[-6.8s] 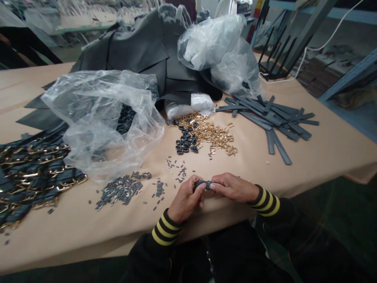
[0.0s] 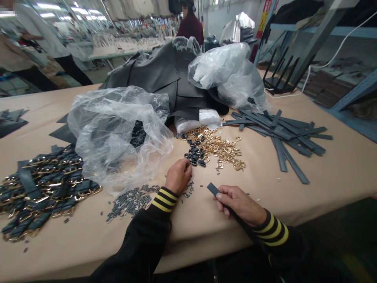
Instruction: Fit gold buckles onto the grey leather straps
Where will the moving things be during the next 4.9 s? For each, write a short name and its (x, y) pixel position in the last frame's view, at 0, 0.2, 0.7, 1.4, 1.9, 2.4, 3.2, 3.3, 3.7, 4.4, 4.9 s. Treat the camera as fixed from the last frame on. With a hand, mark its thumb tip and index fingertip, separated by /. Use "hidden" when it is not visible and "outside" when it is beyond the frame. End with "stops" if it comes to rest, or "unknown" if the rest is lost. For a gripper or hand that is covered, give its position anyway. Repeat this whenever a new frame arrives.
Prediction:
grey leather strap: (232, 211) (233, 209) (234, 215) (232, 205) (232, 208) (230, 203) (244, 185) (246, 185) (254, 188) (244, 205) (238, 201)
small dark keeper loop: (190, 163) (199, 175) (207, 189) (212, 191) (217, 196) (220, 194) hidden hidden hidden hidden hidden
gold buckle: hidden hidden hidden hidden hidden hidden hidden hidden (219, 165) (223, 195) (218, 192)
left hand: (192, 167)/(191, 170) (198, 177)/(197, 180) (206, 193)/(206, 192) (212, 196)/(211, 193) (212, 196)/(213, 191) (219, 196)/(217, 198) (210, 159)/(209, 160) (208, 158)/(207, 159) (220, 168)/(215, 174) (222, 196)/(224, 197) (217, 194)/(216, 192)
right hand: (216, 194)/(216, 201) (216, 194)/(216, 200) (218, 197)/(217, 205) (222, 198)/(224, 206) (222, 199)/(225, 208) (219, 198)/(217, 194) (240, 181)/(240, 183) (241, 181)/(240, 181) (239, 180)/(237, 182) (227, 196)/(228, 200) (222, 199)/(225, 198)

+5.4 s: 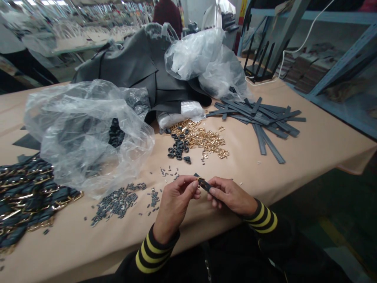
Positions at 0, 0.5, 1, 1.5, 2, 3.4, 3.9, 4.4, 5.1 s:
grey leather strap: (218, 196) (218, 198) (220, 193) (217, 193) (217, 193) hidden hidden (210, 195) (200, 178)
gold buckle: (201, 182) (205, 193) (206, 192) (204, 192) (205, 192) hidden hidden (199, 193) (185, 187)
left hand: (199, 184)/(199, 182) (203, 191)/(203, 190) (207, 190)/(205, 189) (199, 188)/(201, 189) (204, 190)/(201, 191) unknown
right hand: (209, 190)/(206, 192) (213, 198)/(209, 199) (208, 192)/(209, 188) (209, 193)/(208, 194) (209, 194)/(210, 195) (206, 205)/(205, 198) unknown

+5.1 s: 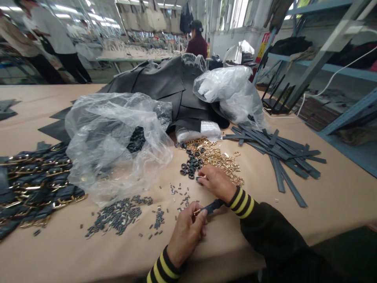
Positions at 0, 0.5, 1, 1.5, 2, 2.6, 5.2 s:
grey leather strap: (214, 206) (213, 203) (219, 198) (221, 201) (222, 203) (220, 211) hidden
left hand: (207, 210)/(205, 219) (206, 208)/(204, 218) (206, 209)/(205, 219) (208, 212)/(206, 220) (206, 212)/(208, 224) (210, 218)/(207, 222) unknown
right hand: (202, 179)/(201, 180) (207, 176)/(208, 178) (216, 205)/(211, 205) (215, 209)/(214, 208) (211, 216)/(211, 214) (224, 208)/(219, 203) (222, 181)/(221, 170)

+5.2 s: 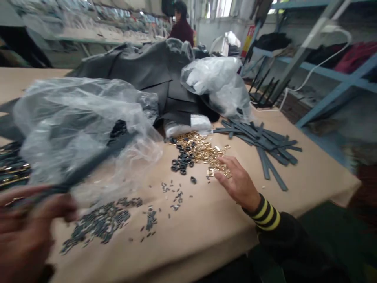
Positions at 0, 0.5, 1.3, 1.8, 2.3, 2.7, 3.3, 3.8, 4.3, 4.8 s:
grey leather strap: (265, 164) (267, 161) (235, 182) (236, 222) (233, 227) (242, 236) (231, 216) (228, 221) (238, 223) (242, 221)
grey leather strap: hidden hidden (229, 179) (232, 171) stops
small dark keeper loop: (193, 180) (193, 180) (193, 180) (193, 180) (193, 180) (193, 180) (193, 180) (193, 180) (195, 178) (204, 193)
right hand: (217, 175)/(215, 164) (267, 163)/(270, 164) (231, 189)/(232, 195) (221, 217)/(219, 219) (215, 216)/(211, 215) (214, 214)/(211, 212) (216, 213)/(207, 203) (209, 209)/(210, 213) (214, 200)/(217, 205) (216, 202)/(216, 203)

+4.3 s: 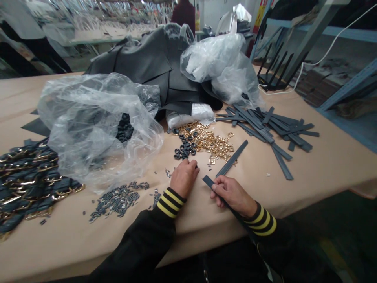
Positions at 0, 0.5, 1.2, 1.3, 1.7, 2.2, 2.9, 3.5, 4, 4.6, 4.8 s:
grey leather strap: (229, 204) (229, 201) (226, 207) (226, 208) (225, 212) (224, 206) (222, 196) (242, 181) (239, 185) (237, 198) (237, 200)
small dark keeper loop: (196, 166) (201, 178) (207, 187) (206, 184) (206, 186) (209, 183) hidden hidden hidden hidden hidden
gold buckle: (212, 160) (212, 160) (212, 160) (212, 160) (212, 160) (212, 160) (212, 160) (214, 158) (221, 172) (216, 183) (215, 189)
left hand: (197, 169)/(196, 169) (200, 183)/(200, 181) (205, 193)/(208, 184) (206, 195)/(209, 184) (200, 183)/(202, 182) (206, 186)/(203, 186) (202, 179)/(202, 181) (215, 158)/(214, 160) (222, 175)/(222, 173) (216, 186)/(217, 186) (216, 190)/(214, 192)
right hand: (210, 184)/(214, 189) (212, 186)/(213, 188) (210, 188)/(212, 193) (211, 186)/(213, 192) (210, 187)/(212, 192) (210, 186)/(212, 191) (212, 191)/(214, 195) (231, 173)/(231, 175) (222, 175)/(221, 178) (219, 185)/(216, 186) (220, 189)/(219, 194)

